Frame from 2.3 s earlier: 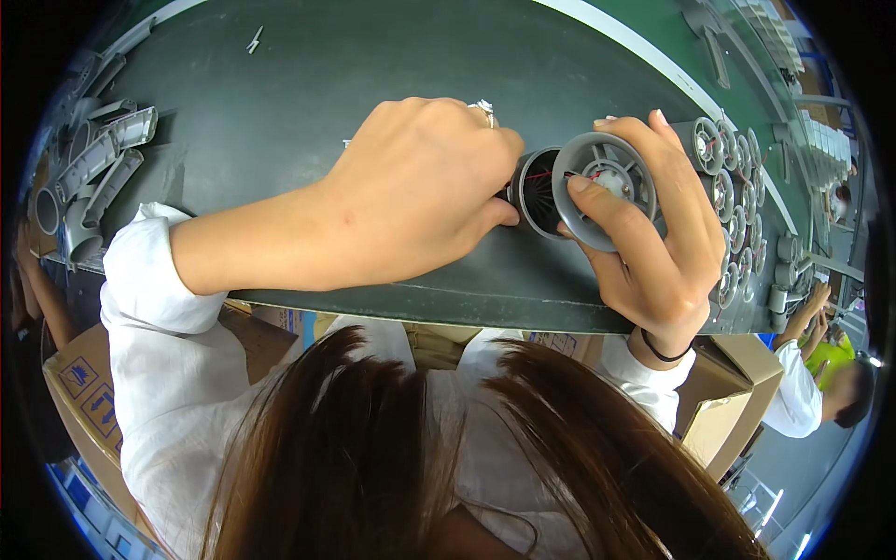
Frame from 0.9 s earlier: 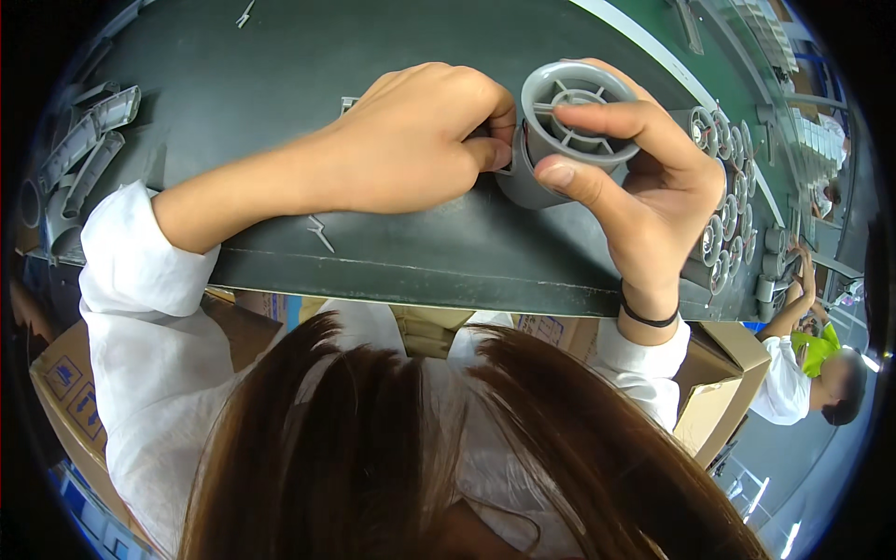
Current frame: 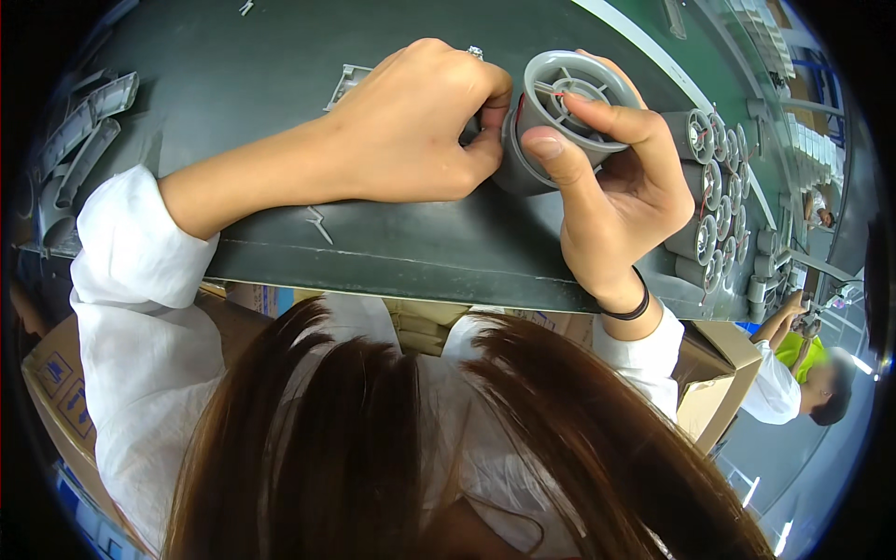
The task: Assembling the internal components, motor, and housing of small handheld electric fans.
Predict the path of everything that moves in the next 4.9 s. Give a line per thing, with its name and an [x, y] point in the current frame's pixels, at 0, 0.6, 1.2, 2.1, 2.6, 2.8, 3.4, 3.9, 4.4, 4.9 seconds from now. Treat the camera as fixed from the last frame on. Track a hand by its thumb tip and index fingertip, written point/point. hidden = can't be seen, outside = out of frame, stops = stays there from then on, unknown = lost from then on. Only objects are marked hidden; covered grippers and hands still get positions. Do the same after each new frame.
gray fan housing with handle: [518, 157] [519, 147] [514, 147] [514, 152] [517, 149] [528, 136] [529, 138] [519, 135] [520, 150] [521, 153]
gray cylindrical motor unit with red wire: [574, 105] [577, 113] [562, 124] [562, 158] [553, 209] [563, 206] [556, 204] [556, 174] [563, 140] [562, 139]
left hand: [480, 134]/[478, 127] [488, 134]/[472, 126] [482, 136]/[465, 123] [475, 174]/[470, 135] [471, 183]/[463, 160] [466, 166]/[458, 152] [469, 177]/[461, 150] [465, 168]/[472, 130] [470, 147]/[454, 137] [480, 140]/[458, 138]
right hand: [531, 139]/[569, 96] [536, 156]/[572, 112] [601, 153]/[565, 119] [479, 202]/[577, 58] [462, 266]/[566, 122] [467, 280]/[626, 121] [466, 252]/[586, 149] [472, 226]/[571, 112] [509, 179]/[568, 89] [515, 171]/[576, 87]

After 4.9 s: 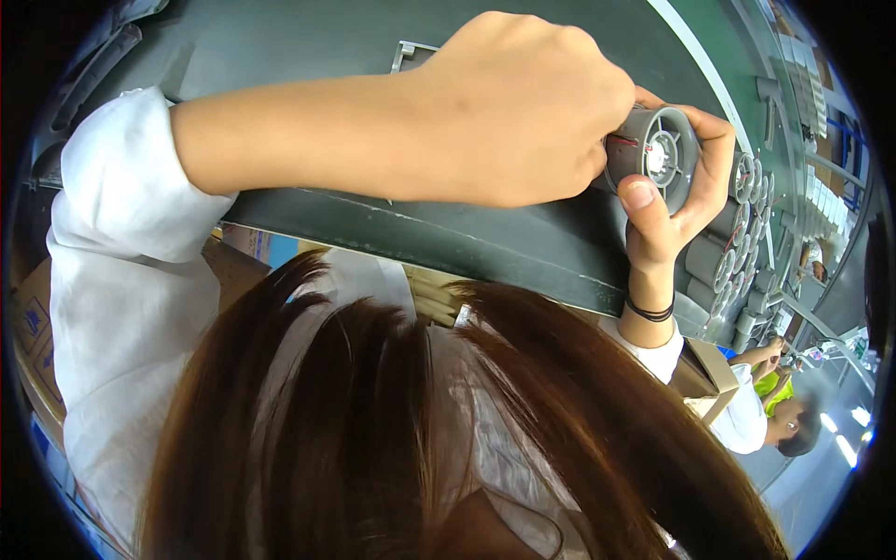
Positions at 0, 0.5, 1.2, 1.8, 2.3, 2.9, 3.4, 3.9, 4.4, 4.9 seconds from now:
gray fan housing with handle: [610, 154] [579, 145] [571, 144] [567, 148] [570, 149] [572, 152] [574, 152] [562, 163] [563, 174] [555, 174]
gray cylindrical motor unit with red wire: [655, 155] [634, 154] [621, 155] [618, 160] [613, 161] [615, 164] [615, 166] [618, 162] [616, 141] [610, 151]
left hand: [570, 129]/[545, 119] [531, 124]/[528, 113] [496, 131]/[493, 121] [496, 137]/[517, 116] [526, 152]/[524, 136] [525, 168]/[517, 155] [521, 169]/[519, 163] [525, 144]/[521, 135] [534, 134]/[485, 116] [512, 164]/[502, 131]
right hand: [612, 174]/[672, 109] [590, 172]/[641, 92] [569, 177]/[611, 87] [550, 188]/[606, 89] [548, 171]/[606, 94] [546, 181]/[609, 99] [553, 180]/[605, 98] [584, 191]/[624, 74] [689, 182]/[620, 59] [655, 210]/[618, 69]

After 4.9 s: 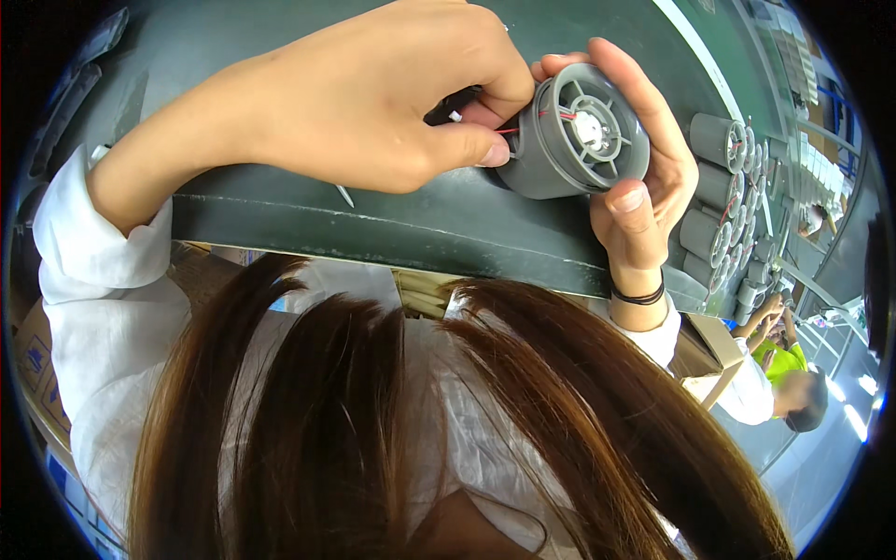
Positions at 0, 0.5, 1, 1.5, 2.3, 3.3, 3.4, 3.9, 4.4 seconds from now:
gray fan housing with handle: [526, 160] [527, 156] [534, 154] [520, 157] [501, 140] hidden hidden hidden hidden
gray cylindrical motor unit with red wire: [587, 129] [588, 137] [585, 150] [573, 153] [566, 151] hidden hidden hidden hidden
left hand: [479, 153]/[463, 119] [474, 153]/[457, 119] [482, 145]/[505, 122] [434, 144]/[449, 130] [419, 136]/[430, 131] unknown
right hand: [635, 193]/[590, 41] [608, 222]/[593, 57] [527, 183]/[580, 52] [526, 180]/[558, 62] [508, 175]/[559, 83] [544, 136]/[609, 44] [560, 138]/[632, 52] [638, 166]/[689, 111] [647, 149]/[689, 114]

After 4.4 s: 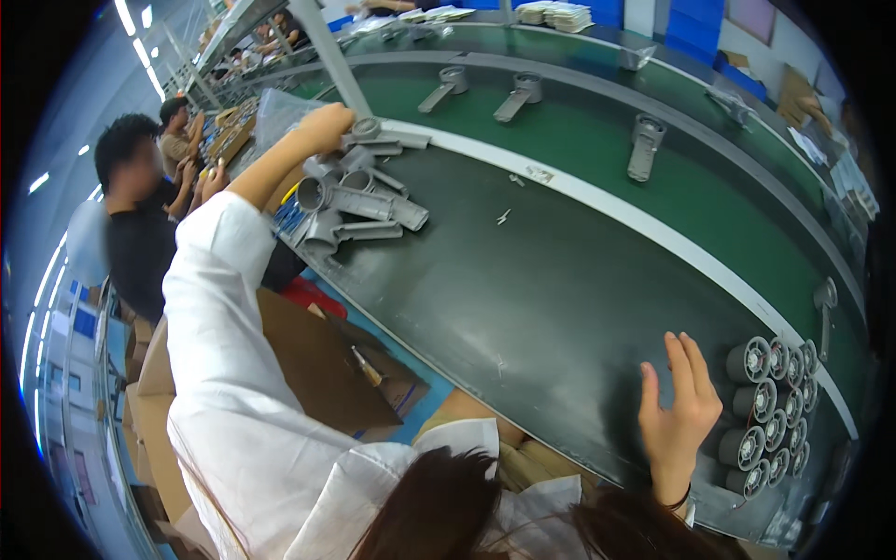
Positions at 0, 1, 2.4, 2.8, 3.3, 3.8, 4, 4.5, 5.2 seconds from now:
gray fan housing with handle: [336, 146] [670, 345] [622, 307] [616, 306] [599, 310] [625, 337] [618, 347] [604, 358] [623, 353]
gray cylindrical motor unit with red wire: [749, 360] [749, 360] [745, 354] [740, 356] [720, 357] [670, 360] [663, 361] [683, 352] [630, 405]
left hand: [333, 137]/[342, 129] [602, 335]/[630, 306] [600, 281]/[608, 336] [592, 280]/[580, 345] [570, 297]/[566, 360] [604, 342]/[595, 364] [597, 366]/[598, 340] [573, 373]/[576, 336] [618, 391]/[667, 322]
right hand: [657, 369]/[676, 337] [674, 359]/[706, 318] [736, 352]/[759, 326] [732, 360]/[761, 332] [709, 362]/[743, 332] [653, 372]/[674, 327] [643, 372]/[670, 327] [667, 357]/[704, 321] [598, 436]/[676, 354]

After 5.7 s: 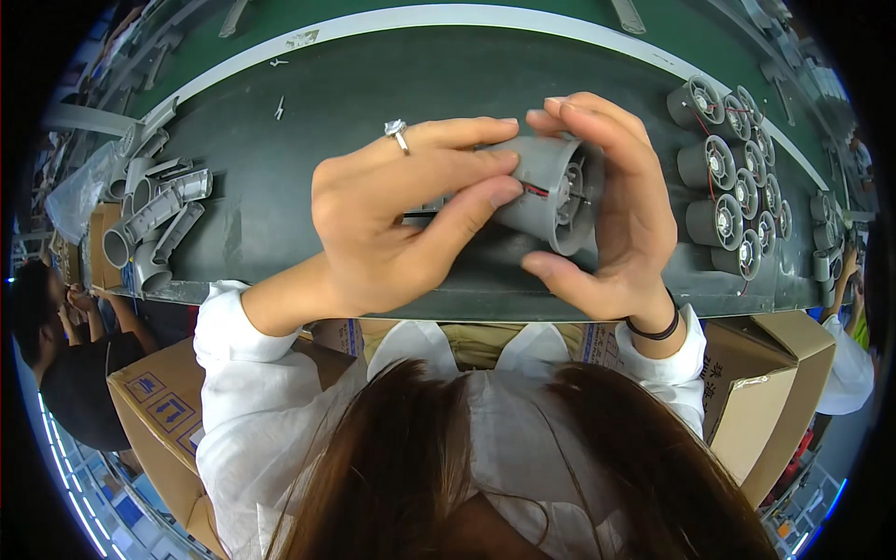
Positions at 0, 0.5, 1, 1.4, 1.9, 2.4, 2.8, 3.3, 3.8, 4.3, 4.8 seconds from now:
gray fan housing with handle: [469, 200] [469, 200] [469, 200] [469, 200] [498, 189] [502, 187] [505, 194] [505, 197] [503, 216] [497, 226] [508, 239]
gray cylindrical motor unit with red wire: [543, 192] [551, 180] [554, 185] [552, 196] [595, 171] [579, 167] [545, 170] [540, 171] [541, 185] [526, 189] [516, 188]
left hand: [501, 184]/[500, 171] [484, 180]/[472, 184] [476, 184]/[453, 194] [467, 183]/[430, 220] [489, 205]/[456, 158] [459, 208]/[460, 168] [475, 209]/[481, 171] [485, 207]/[478, 189] [478, 208]/[474, 200] [474, 213]/[466, 206] [485, 221]/[483, 204]
right hand: [542, 246]/[565, 112] [538, 222]/[594, 154] [544, 231]/[577, 190] [528, 239]/[556, 205] [573, 202]/[598, 178] [574, 200]/[584, 189] [545, 224]/[561, 215] [544, 220]/[539, 210] [522, 221]/[529, 159] [501, 225]/[525, 115] [546, 256]/[546, 177]

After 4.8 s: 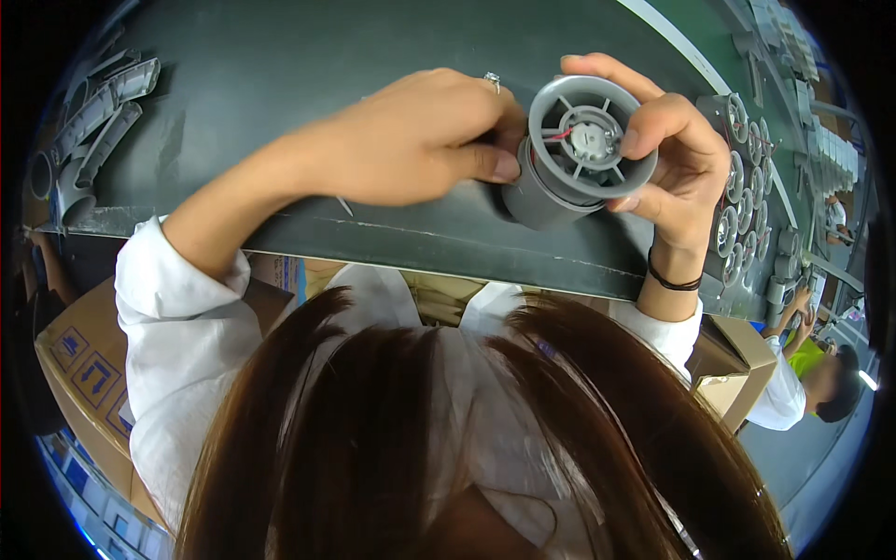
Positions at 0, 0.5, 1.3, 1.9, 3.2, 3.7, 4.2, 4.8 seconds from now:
gray fan housing with handle: [532, 190] [527, 199] [515, 168] [507, 166] [492, 159] [515, 125] [510, 127] [524, 218]
gray cylindrical motor unit with red wire: [588, 140] [579, 135] [572, 128] [563, 135] [543, 160] [550, 191] [542, 188] [546, 156]
left hand: [511, 164]/[505, 144] [500, 166]/[497, 141] [493, 151]/[478, 130] [480, 142]/[480, 127] [449, 157]/[438, 147] [435, 165]/[446, 140] [435, 174]/[444, 148] [465, 185]/[452, 216]
right hand: [610, 228]/[622, 139] [589, 197]/[621, 141] [565, 180]/[609, 152] [561, 189]/[596, 166] [504, 201]/[541, 93] [490, 241]/[591, 134] [493, 240]/[570, 118] [623, 151]/[542, 103]

